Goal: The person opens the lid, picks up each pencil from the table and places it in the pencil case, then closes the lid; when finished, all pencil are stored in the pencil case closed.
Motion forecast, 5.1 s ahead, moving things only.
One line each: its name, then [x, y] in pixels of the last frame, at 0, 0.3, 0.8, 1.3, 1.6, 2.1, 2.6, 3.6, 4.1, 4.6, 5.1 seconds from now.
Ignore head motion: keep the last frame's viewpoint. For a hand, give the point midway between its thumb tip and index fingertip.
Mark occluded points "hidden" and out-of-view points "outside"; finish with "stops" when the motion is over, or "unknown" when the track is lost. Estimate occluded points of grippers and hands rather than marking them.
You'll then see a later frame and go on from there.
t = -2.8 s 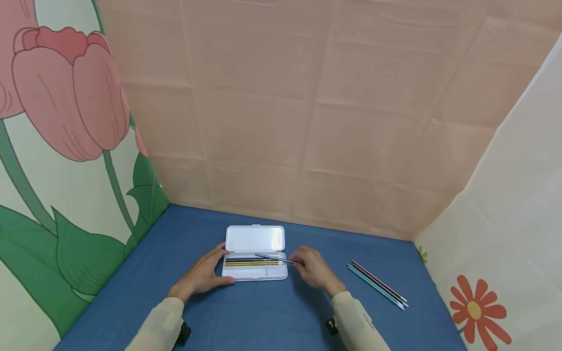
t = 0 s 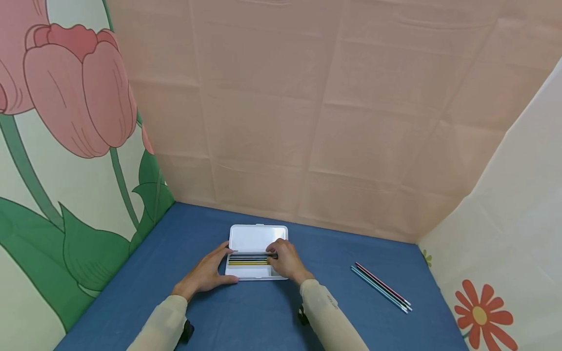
right hand: [263, 256] [264, 256] [275, 260] [298, 268] [313, 274] [342, 284] [372, 293] [382, 300] [382, 305] [382, 306] [377, 300]

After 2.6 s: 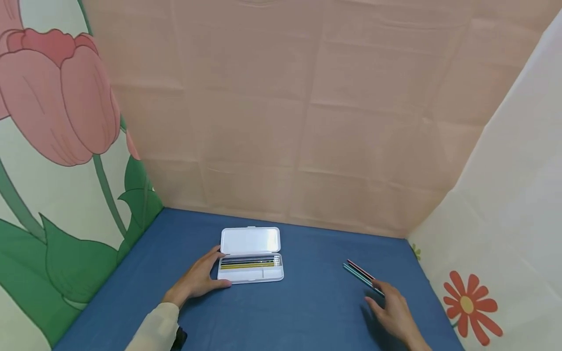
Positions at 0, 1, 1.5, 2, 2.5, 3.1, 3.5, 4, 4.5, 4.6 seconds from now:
teal pencil: [368, 285] [368, 285] [370, 288] [369, 290] [364, 286] [336, 275] [315, 269] [286, 266] [260, 264] [255, 263]
right hand: [364, 289] [374, 296] [375, 300] [374, 301] [370, 296] [344, 283] [325, 277] [299, 271] [278, 266] [273, 265]

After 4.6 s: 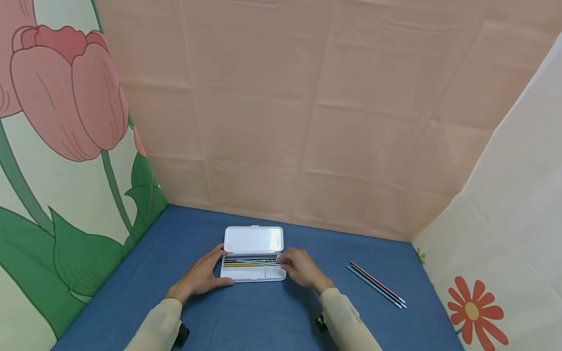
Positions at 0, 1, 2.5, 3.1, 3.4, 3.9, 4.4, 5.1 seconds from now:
right hand: [276, 265] [264, 265] [263, 266] [268, 265] [275, 265] [296, 269] [318, 273] [350, 279]

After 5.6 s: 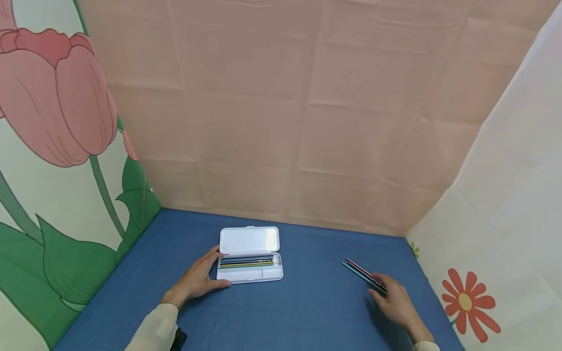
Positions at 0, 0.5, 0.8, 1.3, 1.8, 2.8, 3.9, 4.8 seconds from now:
teal pencil: [368, 282] [368, 282] [370, 285] [367, 286] [361, 282] [307, 267] [249, 261] [244, 263]
right hand: [366, 283] [371, 289] [372, 293] [372, 295] [367, 292] [316, 274] [268, 263] [258, 263]

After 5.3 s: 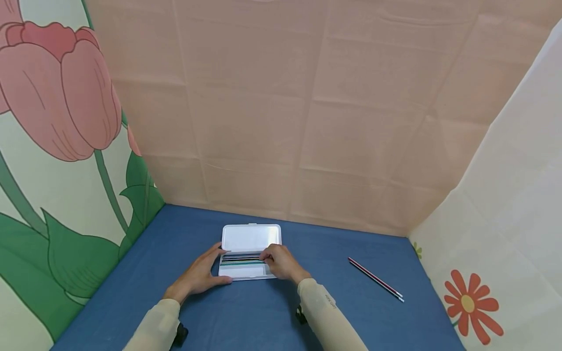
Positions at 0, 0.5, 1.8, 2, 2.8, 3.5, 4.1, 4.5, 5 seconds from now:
black pencil: [376, 280] [376, 280] [376, 280] [376, 280] [376, 280] [376, 280] [375, 283] [373, 285] [356, 273]
right hand: [260, 261] [261, 260] [299, 264] [311, 266] [357, 276] [375, 284] [377, 291] [375, 291] [359, 280]

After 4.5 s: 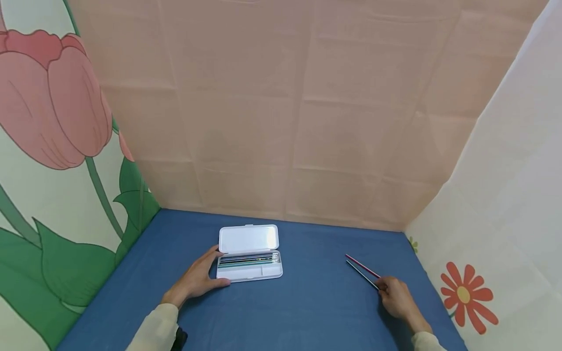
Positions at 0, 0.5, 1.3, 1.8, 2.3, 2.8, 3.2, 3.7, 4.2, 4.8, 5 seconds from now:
black pencil: [369, 281] [351, 270] [299, 259] [267, 258] [248, 258] [243, 258] stops
right hand: [373, 287] [356, 277] [309, 265] [281, 261] [265, 259] [257, 260] stops

